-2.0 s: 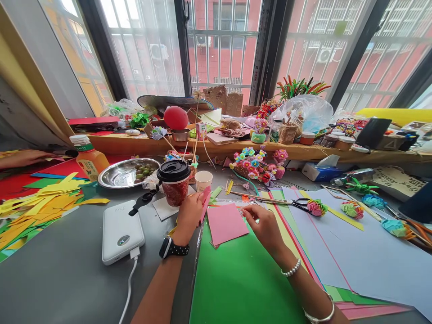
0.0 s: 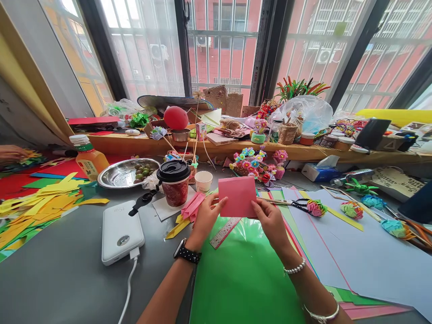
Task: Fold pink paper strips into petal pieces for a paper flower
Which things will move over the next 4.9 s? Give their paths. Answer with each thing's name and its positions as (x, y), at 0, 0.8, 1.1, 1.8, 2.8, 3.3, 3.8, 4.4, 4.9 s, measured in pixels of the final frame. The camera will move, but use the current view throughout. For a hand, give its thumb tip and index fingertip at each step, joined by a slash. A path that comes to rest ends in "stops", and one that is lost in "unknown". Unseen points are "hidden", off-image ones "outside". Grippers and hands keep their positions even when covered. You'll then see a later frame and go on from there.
pink paper square: (238, 197) (235, 198) (231, 195) (251, 224) (251, 224) (249, 224) (250, 226) (252, 226) (249, 224)
left hand: (226, 199)/(225, 194) (235, 203)/(238, 204) (232, 200)/(237, 203) (247, 217)/(249, 223) (247, 218)/(248, 221) (242, 211)/(242, 214) (243, 212)/(243, 215) (247, 218)/(246, 222) (245, 215)/(244, 220)
right hand: (253, 202)/(247, 200) (240, 217)/(238, 195) (230, 230)/(231, 200) (252, 204)/(246, 205) (250, 205)/(246, 207) (248, 207)/(245, 207) (248, 207)/(245, 208) (251, 204)/(247, 207) (252, 204)/(247, 205)

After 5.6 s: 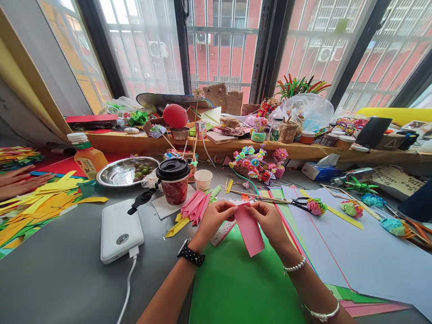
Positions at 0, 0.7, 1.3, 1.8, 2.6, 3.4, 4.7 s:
pink paper square: (249, 229) (252, 232) (250, 229) (249, 228) (239, 224) (239, 214) (237, 203)
left hand: (240, 209)/(240, 209) (242, 213)/(241, 214) (240, 210)/(240, 211) (240, 211)/(239, 212) (232, 204)/(234, 207) (233, 212)/(236, 211) (228, 201)/(230, 203)
right hand: (247, 207)/(245, 211) (248, 207)/(246, 209) (247, 207)/(244, 209) (245, 209)/(243, 214) (242, 213)/(241, 218) (246, 212)/(243, 213) (263, 195)/(255, 200)

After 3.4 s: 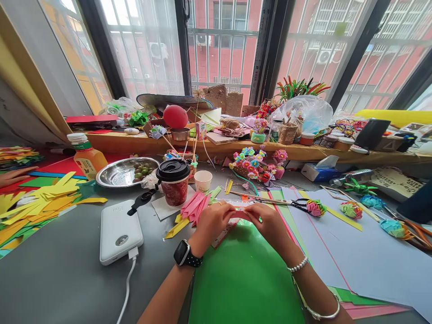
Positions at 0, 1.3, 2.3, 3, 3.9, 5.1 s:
pink paper square: (239, 215) (237, 204) (236, 232) (248, 214) (244, 224) (239, 218)
left hand: (233, 213)/(236, 213) (229, 202)/(230, 205) (240, 214)/(240, 219) (234, 209)/(236, 212) (236, 211)/(239, 212) (233, 209)/(235, 210)
right hand: (246, 213)/(243, 215) (263, 196)/(255, 201) (246, 211)/(243, 213) (261, 199)/(257, 201) (246, 214)/(241, 215) (244, 213)/(240, 214)

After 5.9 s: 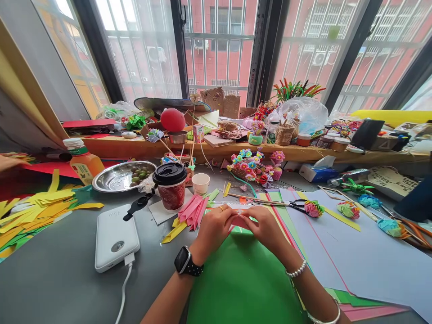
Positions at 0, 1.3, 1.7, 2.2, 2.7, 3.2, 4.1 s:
pink paper square: (239, 221) (238, 216) (241, 210) (240, 213) (239, 212) (241, 205) (236, 208)
left hand: (236, 216)/(237, 217) (234, 214)/(236, 213) (229, 211)/(230, 211) (232, 213)/(235, 213) (232, 214)/(234, 211) (227, 211)/(230, 211) (221, 206)/(224, 203)
right hand: (242, 218)/(238, 219) (243, 216)/(239, 216) (257, 205)/(251, 204) (245, 212)/(243, 214) (244, 214)/(240, 214) (263, 203)/(257, 199) (249, 210)/(245, 208)

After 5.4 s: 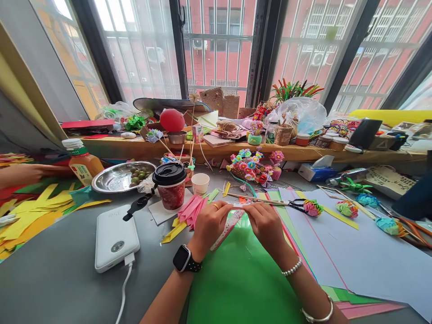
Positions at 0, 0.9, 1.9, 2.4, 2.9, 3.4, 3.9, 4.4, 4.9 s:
pink paper square: (238, 208) (238, 206) (240, 204) (241, 205) (247, 210) (242, 218) (242, 221) (243, 225) (244, 225)
left hand: (227, 211)/(234, 207) (226, 209)/(231, 206) (239, 216)/(234, 196) (247, 223)/(238, 197) (240, 214)/(240, 199) (237, 214)/(242, 208) (239, 216)/(243, 211) stops
right hand: (249, 211)/(242, 208) (251, 208)/(246, 206) (247, 207)/(247, 217) (244, 209)/(243, 215) (250, 206)/(248, 205) (249, 210)/(243, 204) (247, 210)/(241, 210) stops

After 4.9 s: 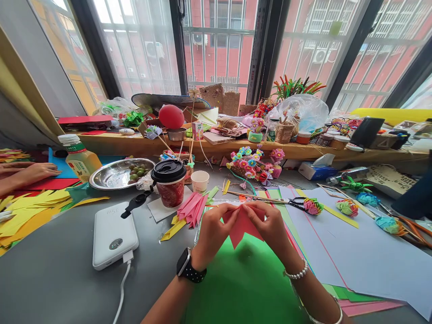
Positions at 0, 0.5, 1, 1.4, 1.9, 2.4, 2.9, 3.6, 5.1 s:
pink paper square: (244, 223) (245, 233) (246, 234) (246, 235) (244, 220) (244, 221) (242, 213) stops

